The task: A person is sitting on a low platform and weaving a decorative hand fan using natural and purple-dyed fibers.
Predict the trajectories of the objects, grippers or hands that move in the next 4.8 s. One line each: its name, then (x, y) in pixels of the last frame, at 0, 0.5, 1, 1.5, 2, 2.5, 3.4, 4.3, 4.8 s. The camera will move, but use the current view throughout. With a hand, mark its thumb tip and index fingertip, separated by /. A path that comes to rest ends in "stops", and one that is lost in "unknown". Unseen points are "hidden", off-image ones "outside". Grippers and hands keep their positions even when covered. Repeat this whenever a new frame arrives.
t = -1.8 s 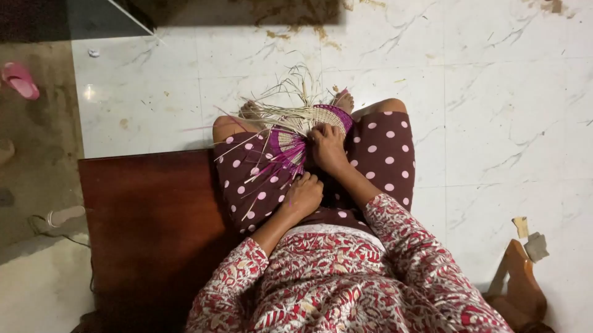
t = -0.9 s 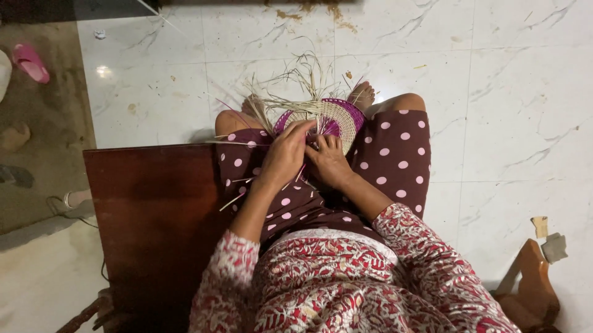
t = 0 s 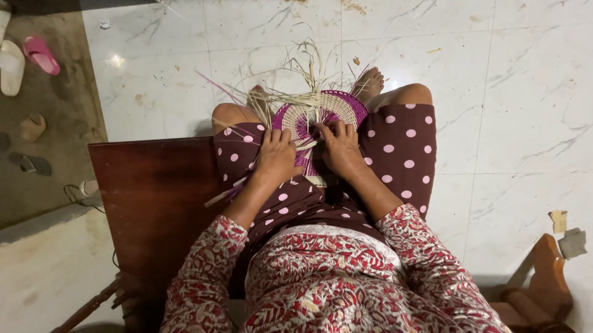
left hand: (304, 173)/(291, 149) (277, 198)/(270, 202) (326, 165)/(337, 158) (281, 197)/(271, 196) (288, 106)/(276, 115) (291, 77)/(287, 79) (309, 87)/(309, 86) (314, 104)/(310, 94) (310, 111)/(302, 105)
right hand: (328, 155)/(318, 127) (311, 164)/(309, 160) (319, 196)/(311, 189) (310, 148)/(303, 144) (320, 129)/(310, 126) (315, 111)/(325, 91) (369, 57)/(372, 60) (327, 107)/(331, 106) (326, 111)/(328, 108)

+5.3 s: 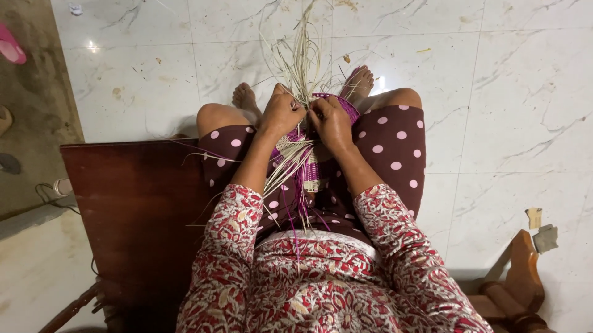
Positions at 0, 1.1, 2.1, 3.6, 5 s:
left hand: (300, 111)/(293, 112) (295, 114)/(294, 111) (308, 105)/(299, 106) (307, 118)/(307, 114) (338, 44)/(332, 47)
right hand: (309, 113)/(312, 109) (312, 115)/(310, 108) (321, 112)/(324, 111) (319, 113)/(323, 109) (313, 114)/(308, 103)

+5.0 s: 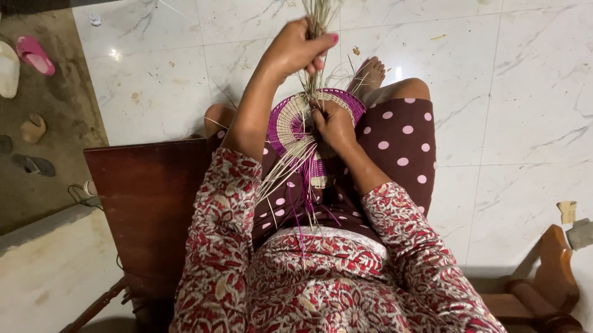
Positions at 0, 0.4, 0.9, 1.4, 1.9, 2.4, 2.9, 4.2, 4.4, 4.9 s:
left hand: (333, 39)/(327, 43) (367, 17)/(366, 15) (373, 24)/(377, 13) (361, 17)/(359, 5) (374, 24)/(373, 17) (349, 17)/outside (318, 114)/(322, 102) (316, 115)/(317, 110) (310, 111)/(312, 112) (304, 109)/(306, 110)
right hand: (315, 111)/(310, 100) (313, 101)/(307, 96) (310, 100)/(308, 102) (314, 101)/(317, 106) (309, 100)/(312, 105) (316, 101)/(318, 105) (327, 97)/(328, 98) (323, 94)/(323, 104) (319, 95)/(323, 97) (312, 116)/(316, 115)

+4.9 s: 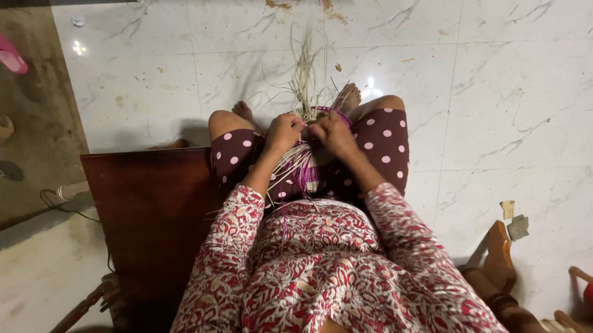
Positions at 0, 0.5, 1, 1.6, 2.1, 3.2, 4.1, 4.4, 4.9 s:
left hand: (303, 122)/(304, 123) (301, 122)/(303, 121) (283, 121)/(285, 119) (279, 120)/(278, 124) (277, 119)/(274, 125) (307, 109)/(302, 107) (299, 124)/(302, 123) (304, 124)/(303, 124) (306, 126)/(306, 124)
right hand: (312, 129)/(315, 129) (384, 95)/(383, 79) (327, 123)/(333, 125) (329, 130)/(335, 128) (342, 119)/(349, 122) (310, 119)/(315, 115) (308, 119)/(313, 114) (304, 119)/(312, 119) (311, 119)/(317, 116)

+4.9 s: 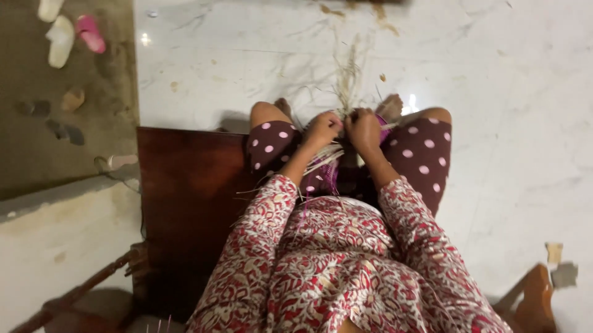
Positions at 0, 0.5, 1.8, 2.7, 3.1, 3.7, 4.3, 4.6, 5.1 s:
purple and natural woven hand fan: (340, 141) (343, 137) (345, 132) (349, 130) stops
left hand: (342, 124)/(342, 122) (341, 121)/(342, 121) (343, 99)/(334, 99) (364, 93)/(357, 100) (372, 93)/(353, 99) (369, 86)/(358, 99) (370, 87)/(359, 102) (369, 87)/(359, 101) (347, 83)/(348, 92)

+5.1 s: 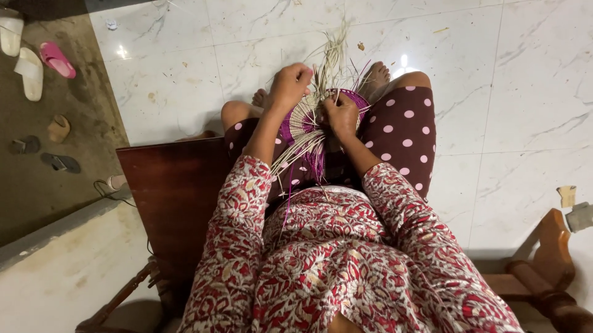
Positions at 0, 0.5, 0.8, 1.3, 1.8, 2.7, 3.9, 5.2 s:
left hand: (310, 71)/(313, 80) (320, 105)/(324, 102) (325, 106)/(324, 105) (329, 104)/(331, 100) (319, 104)/(320, 105) (315, 102)/(315, 105) (310, 106)/(311, 108) (282, 102)/(282, 103)
right hand: (326, 100)/(325, 99) (327, 102)/(328, 101) (326, 102)/(322, 101) (332, 93)/(334, 97) (334, 98)/(337, 99) (432, 48)/(440, 38) (342, 110)/(345, 109) (357, 101)/(359, 102)

